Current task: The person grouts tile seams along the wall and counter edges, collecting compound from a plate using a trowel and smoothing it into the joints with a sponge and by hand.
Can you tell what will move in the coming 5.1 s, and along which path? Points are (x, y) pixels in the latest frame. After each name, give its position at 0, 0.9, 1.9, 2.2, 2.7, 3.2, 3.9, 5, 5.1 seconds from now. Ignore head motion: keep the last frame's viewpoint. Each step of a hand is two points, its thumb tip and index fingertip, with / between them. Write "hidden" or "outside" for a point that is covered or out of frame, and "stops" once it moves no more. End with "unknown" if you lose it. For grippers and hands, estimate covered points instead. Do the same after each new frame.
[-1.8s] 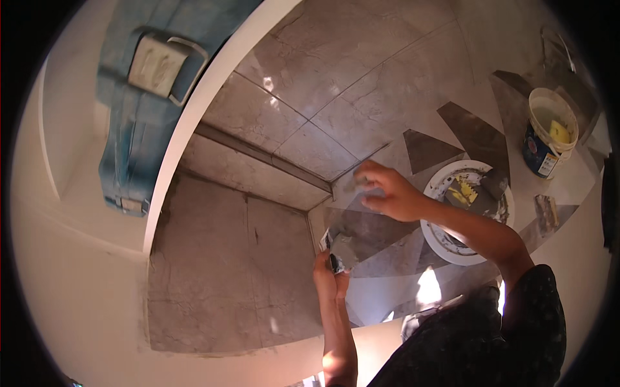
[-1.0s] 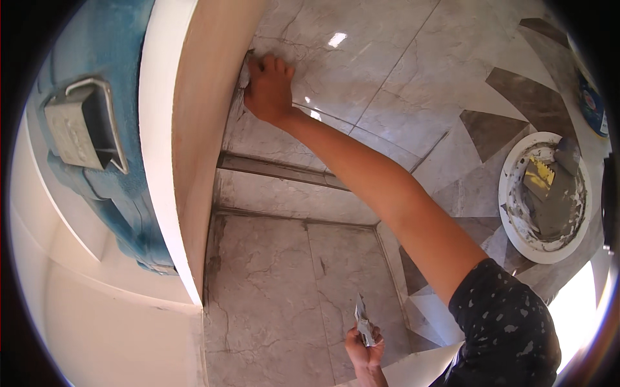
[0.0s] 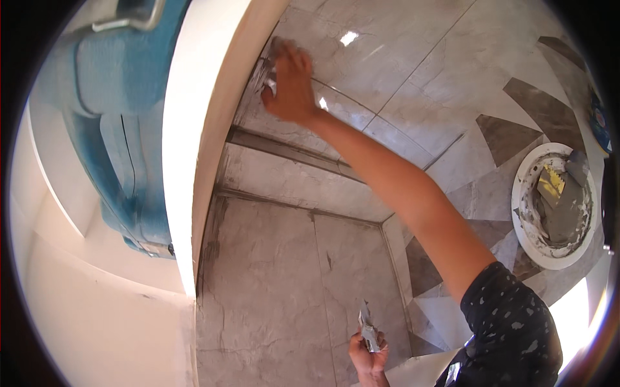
metal putty scraper with black and white grip: (368, 327) (392, 293) (427, 308) (428, 292) (440, 250) (439, 245) (353, 285) (346, 298) (348, 297)
left hand: (359, 334)/(366, 321) (379, 301)/(387, 291) (418, 315)/(422, 302) (417, 300)/(420, 288) (419, 251)/(428, 243) (423, 245)/(432, 231) (346, 293)/(358, 278) (341, 307)/(348, 293) (342, 305)/(349, 292)
right hand: (268, 88)/(269, 59) (426, 288)/(378, 281) (274, 61)/(246, 84) (391, 96)/(346, 99) (490, 233)/(465, 223) (486, 232)/(465, 228) (301, 34)/(299, 11) (284, 64)/(284, 43) (279, 79)/(278, 57)

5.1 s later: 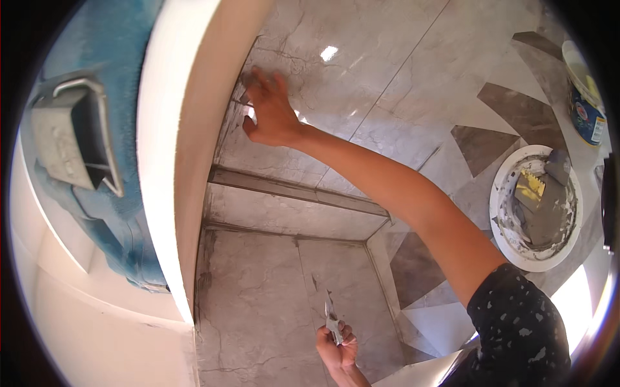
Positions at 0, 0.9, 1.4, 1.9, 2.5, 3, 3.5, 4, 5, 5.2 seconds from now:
metal putty scraper with black and white grip: (332, 319) (444, 295) (457, 307) (486, 288) (513, 251) (525, 232) (504, 233) (496, 252) (432, 215) (428, 212)
yellow plastic grout spreader: (529, 190) (529, 190) (523, 188) (543, 187) (537, 205) (549, 210) (540, 213) (527, 203) (381, 33) (302, 22)
left hand: (327, 327)/(333, 315) (430, 301)/(438, 296) (439, 318)/(445, 304) (472, 298)/(475, 283) (502, 262)/(504, 248) (515, 244)/(516, 233) (502, 255)/(508, 255) (490, 257)/(495, 249) (423, 225)/(422, 215) (419, 221)/(418, 212)
right hand: (251, 115)/(249, 91) (499, 316)/(473, 285) (538, 221)/(514, 209) (553, 200)/(541, 191) (553, 216)/(547, 217) (560, 219)/(551, 214) (552, 222)/(546, 214) (544, 219)/(534, 208) (416, 58)/(395, 56) (323, 36)/(299, 42)

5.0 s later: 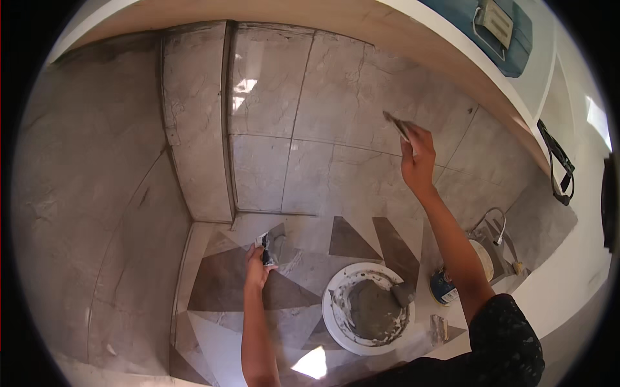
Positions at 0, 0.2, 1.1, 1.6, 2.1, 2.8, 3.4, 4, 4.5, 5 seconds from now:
metal putty scraper with black and white grip: (274, 248) (267, 244) (260, 247) (259, 247) (257, 247) (259, 247) (337, 236) (268, 256) stops
yellow plastic grout spreader: (396, 125) (380, 72) (398, 68) (413, 78) (438, 88) (449, 96) (377, 230) (458, 100) (466, 111) (465, 127)
left hand: (262, 248)/(265, 241) (256, 244)/(257, 238) (252, 246)/(255, 239) (249, 247)/(252, 240) (248, 248)/(251, 240) (250, 248)/(252, 243) (313, 234)/(318, 228) (258, 258)/(262, 248) (256, 257)/(260, 249) (252, 259)/(256, 251)
right hand: (402, 150)/(399, 137) (381, 89)/(376, 74) (400, 87)/(396, 72) (416, 95)/(414, 81) (436, 102)/(435, 91) (453, 115)/(449, 107) (396, 231)/(381, 229) (455, 114)/(457, 100) (465, 118)/(465, 108) (468, 124)/(468, 122)

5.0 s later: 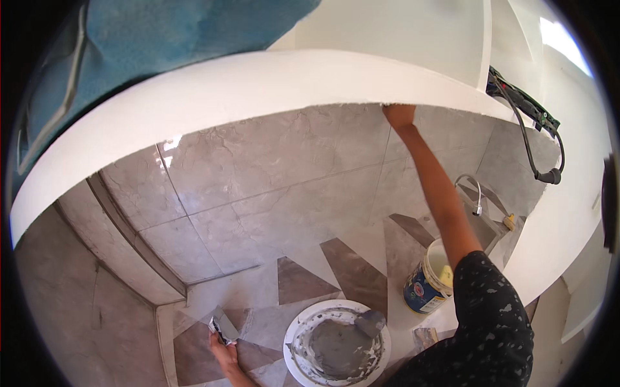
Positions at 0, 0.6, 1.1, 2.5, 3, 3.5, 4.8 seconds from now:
metal putty scraper with black and white grip: (224, 326) (220, 331) (273, 310) (282, 377) (309, 314) outside (308, 353)
yellow plastic grout spreader: (387, 106) (392, 133) (396, 163) (394, 92) (385, 169) (358, 287) (328, 299)
left hand: (212, 333)/(213, 324) (211, 335)/(212, 329) (258, 317)/(261, 305) outside/(268, 376) (308, 325)/(300, 317) outside/(276, 386) (322, 358)/(302, 360)
right hand: (390, 101)/(389, 99) (400, 108)/(399, 95) (399, 177)/(387, 166) (391, 100)/(391, 89) unknown

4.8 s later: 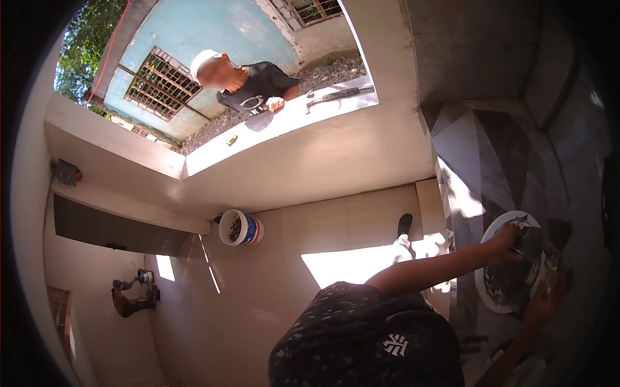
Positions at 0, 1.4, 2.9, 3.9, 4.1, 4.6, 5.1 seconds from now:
metal putty scraper with black and white grip: (525, 240) (541, 238) (475, 212) (490, 140) (489, 128) (508, 136) (524, 185)
yellow plastic grout spreader: (552, 271) (560, 268) hidden hidden hidden (559, 103) (538, 286)
left hand: (517, 252)/(519, 233) (538, 225)/(545, 228) (468, 203)/(473, 206) (482, 132)/(490, 135) (481, 118)/(489, 121) (499, 125)/(508, 130) (519, 171)/(524, 174)

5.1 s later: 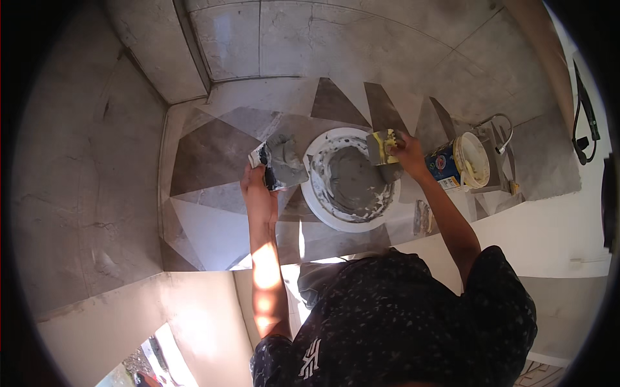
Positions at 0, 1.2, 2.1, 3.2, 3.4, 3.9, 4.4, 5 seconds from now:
metal putty scraper with black and white grip: (278, 163) (251, 132) (252, 129) (247, 127) (251, 124) (337, 108) (332, 118) (232, 108)
yellow plastic grout spreader: (384, 147) (370, 146) stops
left hand: (259, 166)/(264, 156) (243, 133)/(246, 122) (243, 130)/(244, 119) (239, 131)/(241, 119) (243, 126)/(246, 117) (312, 113)/(323, 106) (316, 106)/(327, 99) (217, 111)/(235, 106)
right hand: (387, 151)/(387, 137) outside outside outside outside (391, 145)/(368, 94) (389, 137)/(383, 109) (409, 2)/outside

